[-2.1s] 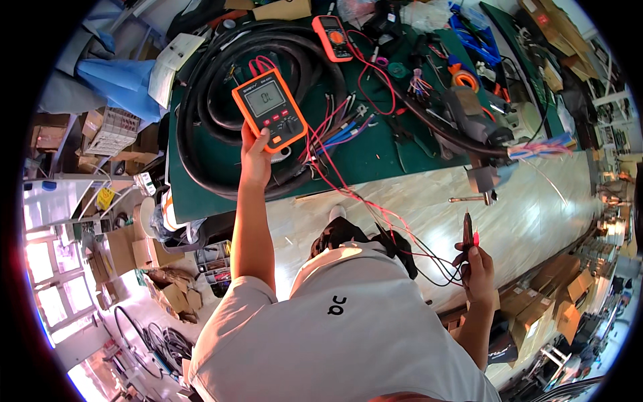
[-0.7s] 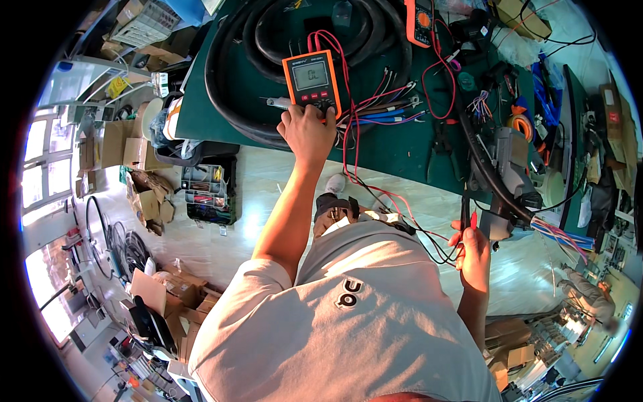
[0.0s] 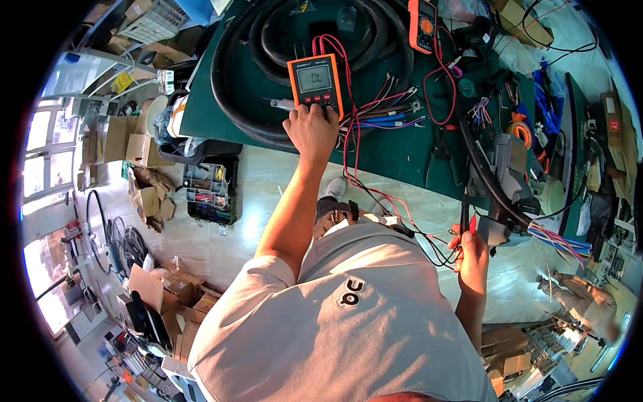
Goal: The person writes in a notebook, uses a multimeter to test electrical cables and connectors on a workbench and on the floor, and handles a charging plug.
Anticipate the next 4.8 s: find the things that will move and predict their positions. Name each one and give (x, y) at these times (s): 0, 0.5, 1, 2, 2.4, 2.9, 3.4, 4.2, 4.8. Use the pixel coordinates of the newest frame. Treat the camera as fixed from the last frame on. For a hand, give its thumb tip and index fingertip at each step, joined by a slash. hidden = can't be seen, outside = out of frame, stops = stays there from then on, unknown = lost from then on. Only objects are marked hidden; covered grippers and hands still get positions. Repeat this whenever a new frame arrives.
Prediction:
red test probe and clip: (472, 228) (471, 229) (469, 229) (454, 212) (461, 227) (460, 238) (462, 240) (468, 172) (473, 167)
black test probe and clip: (464, 218) (463, 219) (461, 218) (446, 194) (456, 211) (462, 223) (465, 224) (468, 156) (472, 150)
cable end wires with metal lugs: (384, 114) (384, 114) (384, 114) (384, 114) (393, 110) (391, 113) (397, 116) (394, 116) (400, 111)
left hand: (329, 108)/(318, 116) (327, 108)/(321, 116) (326, 105)/(321, 117) (341, 140)/(333, 143) (401, 125)/(401, 115) (396, 130)/(387, 127) (389, 144)/(391, 134) (380, 129)/(381, 121) (398, 122)/(398, 110)
right hand: (469, 231)/(456, 229) (468, 232)/(455, 230) (465, 232)/(452, 228) (448, 218)/(437, 211) (455, 231)/(444, 223) (456, 242)/(444, 237) (457, 243)/(446, 233) (465, 171)/(449, 172) (472, 164)/(452, 170)

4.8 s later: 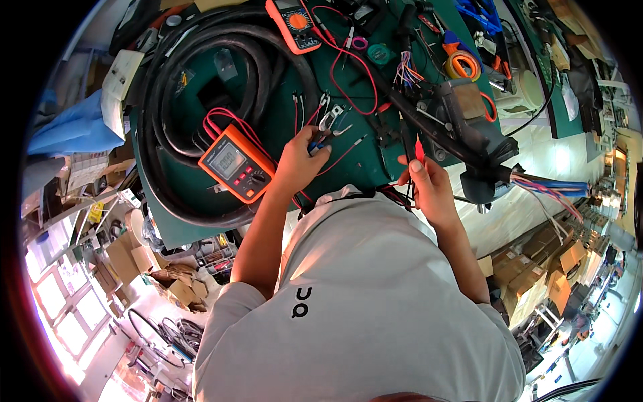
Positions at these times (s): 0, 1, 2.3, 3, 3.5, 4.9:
red test probe and clip: (420, 155) (386, 210) (396, 212) (545, 326) (556, 286) (605, 186)
black test probe and clip: (408, 145) (362, 201) (359, 177) stops
cable end wires with metal lugs: (321, 133) (324, 154) (319, 143) (308, 120) (320, 122) (323, 120)
left hand: (325, 146)/(319, 132) (339, 172)/(327, 164) (331, 166)/(326, 154) (314, 135)/(316, 140) (327, 141)/(324, 136) (342, 137)/(327, 137)
right hand: (415, 159)/(402, 165) (372, 221)/(388, 213) (383, 224)/(399, 216) (554, 327)/(556, 319) (566, 294)/(573, 279) (613, 194)/(607, 175)

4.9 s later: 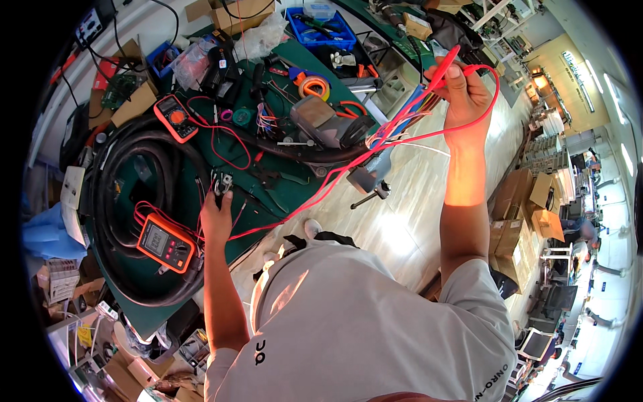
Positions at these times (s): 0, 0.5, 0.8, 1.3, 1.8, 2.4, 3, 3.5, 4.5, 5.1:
red test probe and clip: (444, 68) (465, 76) (465, 73) (472, 75) (471, 74) (470, 76) (471, 80) (473, 80) (474, 80) (475, 90)
cable end wires with metal lugs: (220, 187) (216, 214) stops
left hand: (229, 192)/(221, 197) (213, 231)/(201, 229) (190, 276)/(176, 286) (185, 260)/(175, 266) (186, 263)/(177, 264) (185, 261)/(176, 264) (185, 260)/(177, 265) (185, 262)/(177, 264) stops
right hand: (454, 64)/(441, 60) (469, 73)/(464, 64) (474, 67)/(466, 61) (481, 73)/(472, 64) (480, 73)/(470, 65) (480, 73)/(471, 64) (481, 77)/(474, 67) (483, 77)/(475, 67) (484, 79)/(473, 68) (485, 87)/(480, 74)

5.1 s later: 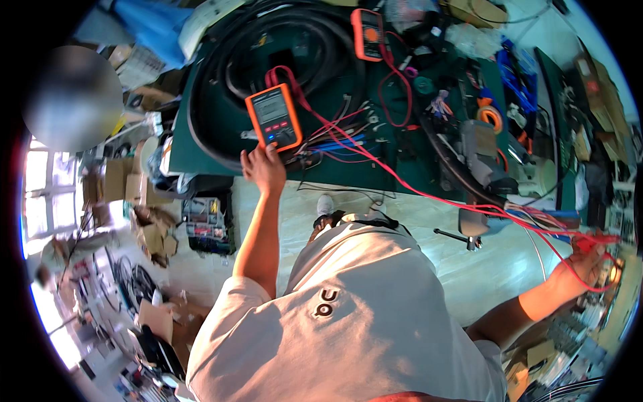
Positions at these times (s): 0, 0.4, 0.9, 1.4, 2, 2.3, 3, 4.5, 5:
red test probe and clip: (593, 241) (588, 234) (590, 228) (591, 229) (591, 227) (591, 231) (591, 237) (596, 218) (598, 220)
left hand: (268, 149)/(264, 145) (260, 148)/(256, 145) (257, 144)/(252, 144) (256, 143)/(253, 144) (254, 143)/(250, 143) (257, 142)/(255, 143) (266, 149)/(262, 146) stops
right hand: (600, 247)/(603, 234) (598, 238)/(593, 223) (598, 233)/(592, 220) (597, 233)/(593, 219) (598, 230)/(592, 216) (598, 234)/(594, 219) (599, 243)/(598, 229) (603, 222)/(600, 210) (604, 223)/(602, 212)

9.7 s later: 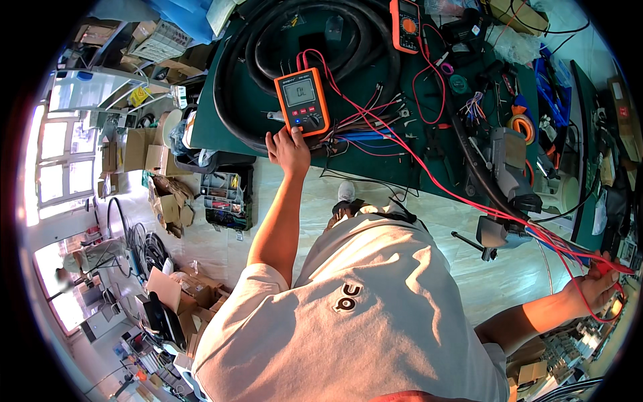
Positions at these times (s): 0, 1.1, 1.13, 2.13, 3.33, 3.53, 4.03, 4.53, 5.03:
left hand: (295, 129)/(288, 127) (296, 129)/(289, 128) (297, 128)/(289, 128) (283, 124)/(275, 125) (291, 128)/(288, 130) (279, 131)/(276, 129) (283, 126)/(273, 125) (291, 130)/(283, 128) unknown

